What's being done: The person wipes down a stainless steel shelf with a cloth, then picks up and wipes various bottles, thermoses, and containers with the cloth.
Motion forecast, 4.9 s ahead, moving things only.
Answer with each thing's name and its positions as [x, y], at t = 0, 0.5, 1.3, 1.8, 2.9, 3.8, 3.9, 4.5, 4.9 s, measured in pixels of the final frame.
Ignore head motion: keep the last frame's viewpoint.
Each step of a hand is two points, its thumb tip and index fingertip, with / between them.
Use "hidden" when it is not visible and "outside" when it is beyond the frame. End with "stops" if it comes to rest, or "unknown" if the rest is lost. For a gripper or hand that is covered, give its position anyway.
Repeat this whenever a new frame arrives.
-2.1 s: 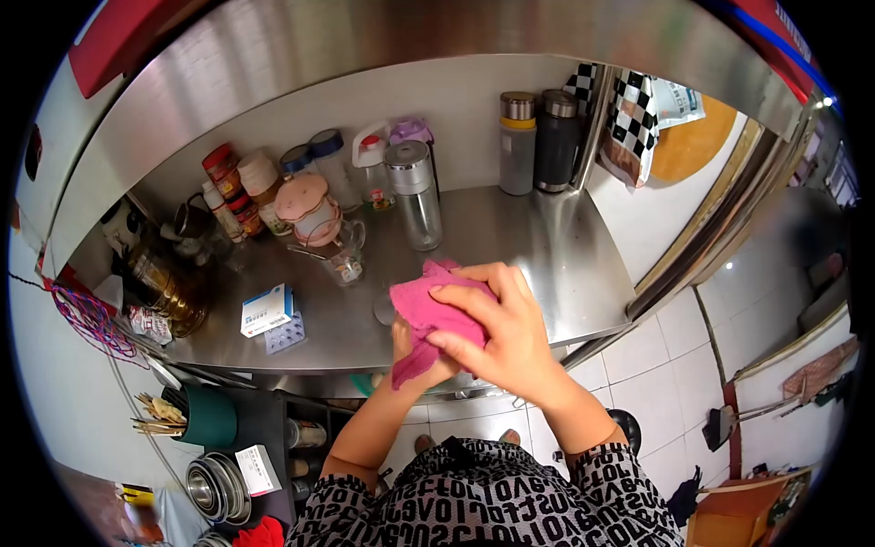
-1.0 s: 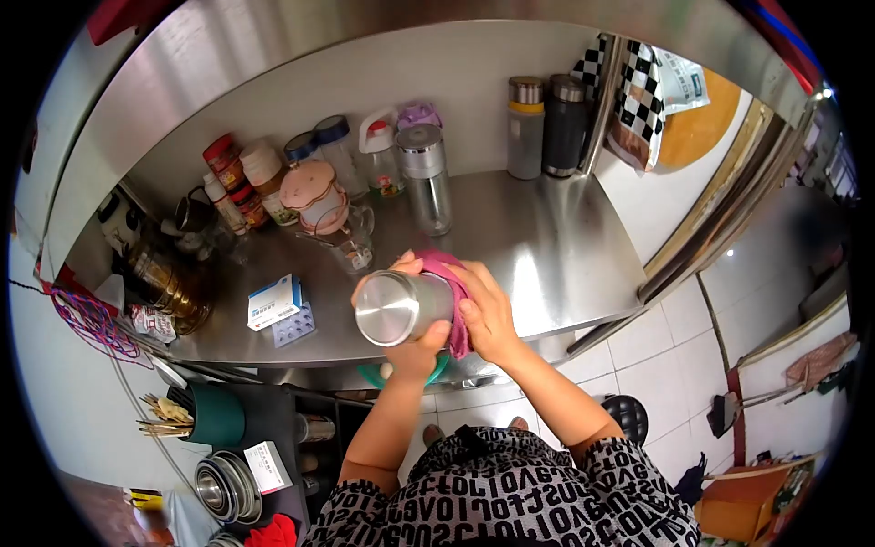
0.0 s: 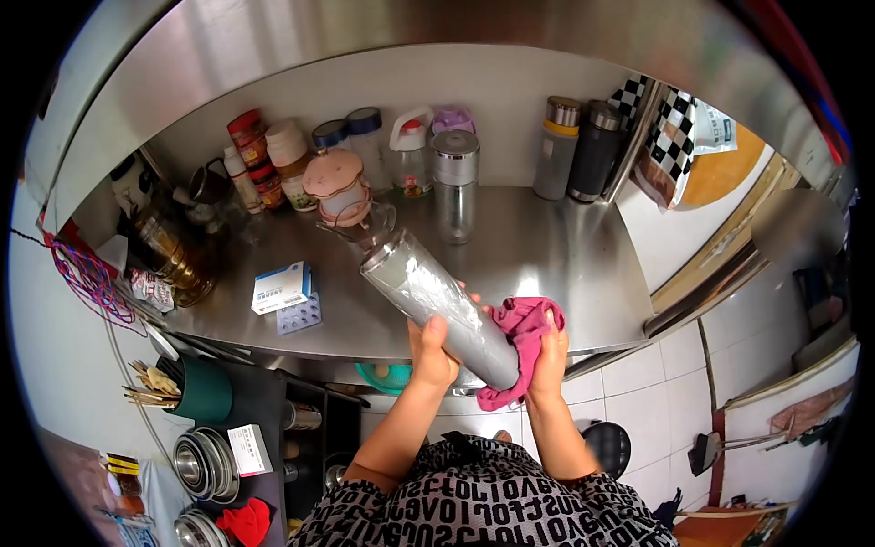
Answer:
pink cloth: [526, 342] [518, 326] [505, 367] [566, 402] [572, 314] [570, 314] [572, 314] [576, 315] [580, 308]
tall silver thermos: [440, 309] [455, 342] [388, 316] [496, 384] [520, 191] [526, 150] [528, 143] stops
clear glass bottle with silver lid: [455, 186] [455, 186] [455, 186] [455, 186] [455, 186] [455, 186] [455, 186] [456, 179] [515, 286]
left hand: [426, 315]/[448, 281] [483, 405]/[467, 316] [403, 340]/[398, 281] [506, 418]/[493, 340] [555, 231]/[515, 191] [549, 141]/[498, 121] [562, 157]/[519, 127] [483, 169]/[425, 147] [525, 302]/[509, 248]
right hand: [543, 319]/[527, 310] [478, 359]/[485, 299] [494, 363]/[498, 321] [540, 474]/[532, 340] [574, 294]/[577, 284] [570, 293]/[575, 283] [572, 293]/[576, 282] [583, 290]/[579, 285] [546, 309]/[565, 272]

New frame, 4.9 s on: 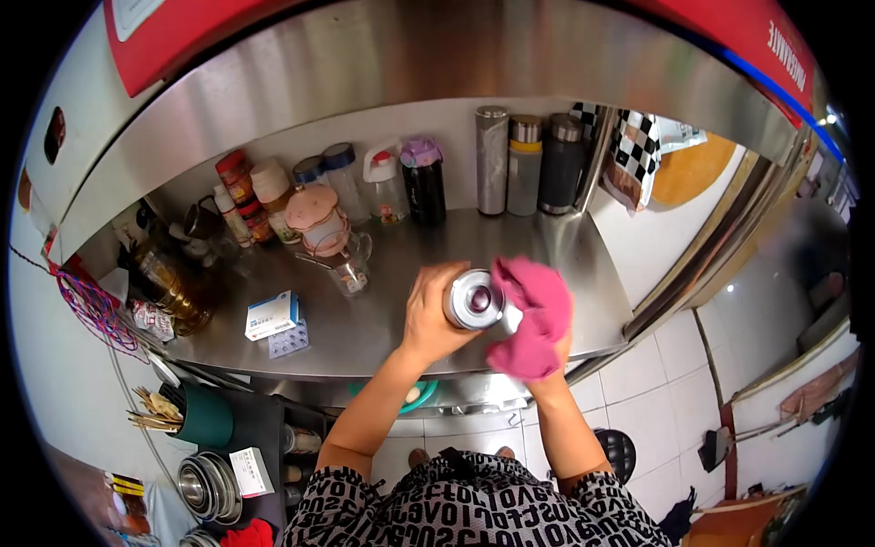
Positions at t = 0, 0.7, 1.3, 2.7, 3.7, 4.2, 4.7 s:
pink cloth: [532, 316] [466, 366] [456, 369] [432, 349] [449, 291] [556, 232] [534, 271]
clear glass bottle with silver lid: [477, 301] [395, 331] [404, 305] [404, 331] [350, 349] [364, 322] [454, 176]
left hand: [487, 315]/[463, 266] [402, 347]/[392, 285] [424, 350]/[385, 314] [414, 388]/[415, 331] [353, 354]/[351, 320] [386, 344]/[362, 301] [486, 186]/[436, 167]
right hand: [498, 319]/[515, 282] [441, 361]/[442, 321] [434, 376]/[454, 318] [406, 377]/[424, 297] [426, 326]/[451, 305] [543, 246]/[557, 225] [510, 301]/[533, 272]

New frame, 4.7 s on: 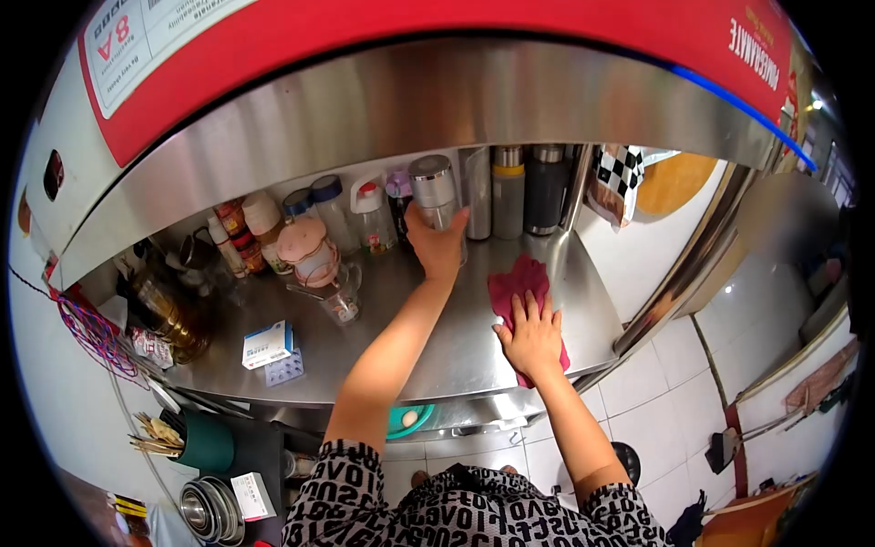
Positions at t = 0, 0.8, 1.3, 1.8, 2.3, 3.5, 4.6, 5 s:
pink cloth: [521, 294] [520, 290] [520, 291] [518, 293] [518, 292] [388, 363] [427, 408] [447, 379]
black bottle with purple lid: [399, 205] [399, 205] [399, 205] [399, 205] [408, 210] [403, 377] [369, 384] [403, 358]
left hand: [468, 213]/[419, 197] [469, 220]/[428, 220] [467, 220]/[436, 225] [453, 198]/[428, 180] [424, 207]/[397, 187] [444, 385]/[411, 335] [303, 369]/[351, 327] [378, 359]/[358, 321]
right hand: [498, 325]/[520, 294] [499, 325]/[518, 295] [498, 326]/[517, 296] [499, 325]/[517, 295] [498, 324]/[516, 294] [391, 363]/[394, 329] [419, 414]/[414, 371] [429, 399]/[432, 349]

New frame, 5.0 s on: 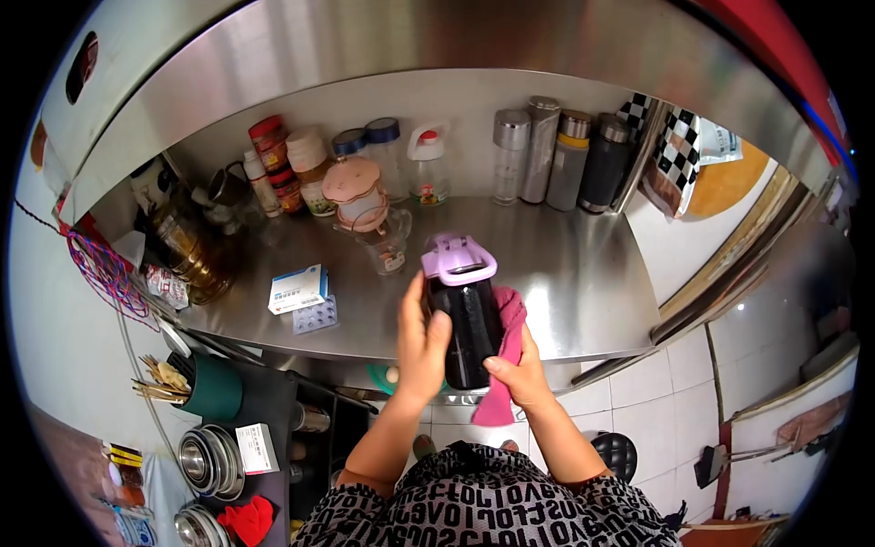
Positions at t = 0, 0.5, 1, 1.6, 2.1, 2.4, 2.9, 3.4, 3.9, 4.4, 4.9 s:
pink cloth: [507, 342] [507, 269] [511, 333] [502, 365] [543, 284] [462, 269] [501, 265] [593, 312] hidden hidden hidden
black bottle with purple lid: [463, 315] [458, 330] [432, 312] [442, 334] [381, 303] [384, 312] [433, 233] [474, 153] [474, 160] [478, 161] [477, 171]
left hand: [443, 313]/[420, 270] [429, 342]/[457, 304] [414, 341]/[404, 299] [463, 387]/[440, 307] [404, 331]/[356, 289] [404, 344]/[355, 304] [471, 262]/[412, 219] [500, 170]/[450, 140] [493, 166]/[442, 154] [498, 178]/[454, 160] [482, 177]/[450, 149]
right hand: [491, 362]/[491, 309] [481, 313]/[475, 290] [486, 374]/[502, 317] [517, 309]/[474, 315] [516, 311]/[539, 288] [434, 269]/[441, 246] [489, 262]/[492, 234] [585, 305]/[605, 281] unknown

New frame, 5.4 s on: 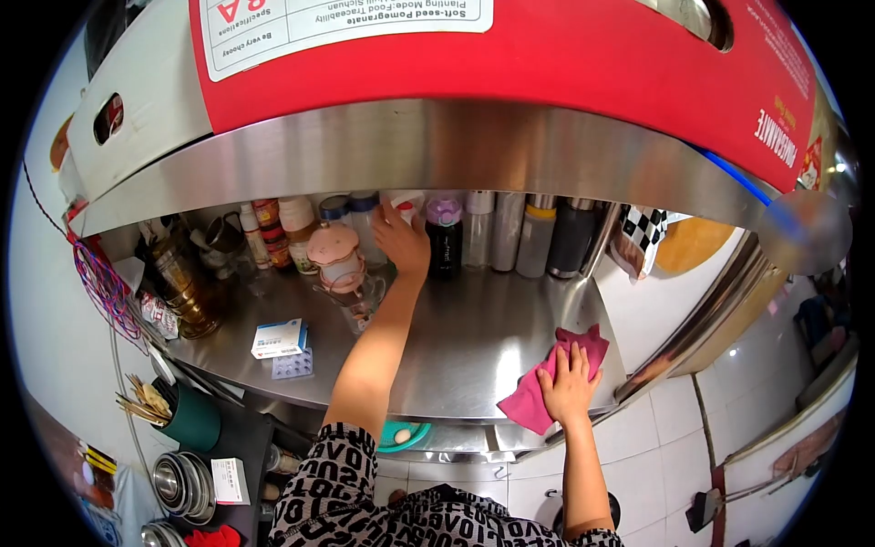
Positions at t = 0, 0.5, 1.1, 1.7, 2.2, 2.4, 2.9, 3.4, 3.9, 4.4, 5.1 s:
pink cloth: [550, 380] [548, 379] [524, 388] [465, 376] [463, 362] [444, 351] [457, 375] [455, 374] [427, 435] [465, 391] [493, 415]
clear bottle with white and red lid: [406, 222] [405, 253] [437, 359] [435, 357] [431, 350] [429, 351] [440, 359] [409, 357] [418, 365] [416, 404] [451, 383]
left hand: [415, 212]/[388, 200] [406, 209]/[393, 218] [413, 317]/[414, 311] [412, 335]/[438, 332] [416, 363]/[420, 329] [422, 362]/[426, 329] [423, 368]/[434, 336] [370, 352]/[391, 325] [359, 356]/[390, 319] [368, 396]/[408, 368] [368, 350]/[411, 336]
right hand: [541, 372]/[563, 349] [541, 372]/[563, 348] [540, 369]/[545, 363] [441, 399]/[465, 374] [442, 386]/[443, 368] [431, 372]/[433, 356] [464, 365]/[468, 336] [426, 404]/[464, 369] [457, 407]/[422, 393] [468, 417]/[464, 368] [495, 422]/[498, 370]

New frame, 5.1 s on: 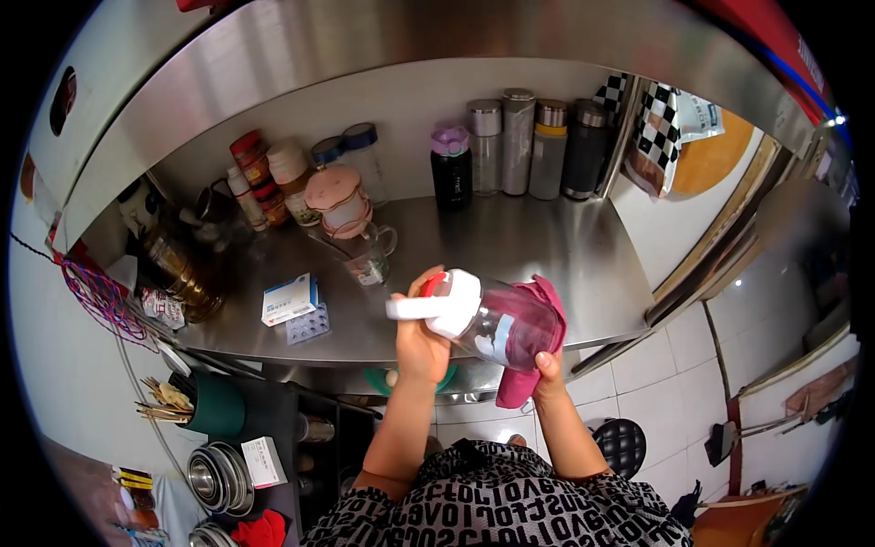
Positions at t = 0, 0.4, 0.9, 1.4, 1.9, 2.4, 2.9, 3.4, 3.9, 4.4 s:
pink cloth: [533, 349] [520, 329] [502, 358] [515, 340] [513, 338] [534, 306] [424, 235] [473, 266] [538, 295] [538, 298]
clear bottle with white and red lid: [488, 317] [449, 346] [463, 312] [452, 218] [433, 208] [406, 285] [376, 310] [435, 287] [424, 203] [409, 173]
left hand: [389, 294]/[434, 271] [369, 308]/[400, 304] [399, 289]/[431, 284] [410, 185]/[426, 188] [450, 206]/[399, 197] [433, 301]/[377, 264] [403, 328]/[350, 296] [458, 321]/[399, 273] [449, 216]/[390, 203] [431, 182]/[376, 175]
right hand: [539, 356]/[531, 298] [519, 382]/[525, 328] [523, 292]/[512, 280] [534, 308]/[531, 310] [529, 315]/[529, 312] [512, 332]/[523, 295] [402, 217]/[399, 196] [455, 277]/[447, 246] [529, 336]/[531, 302] [524, 330]/[528, 294]

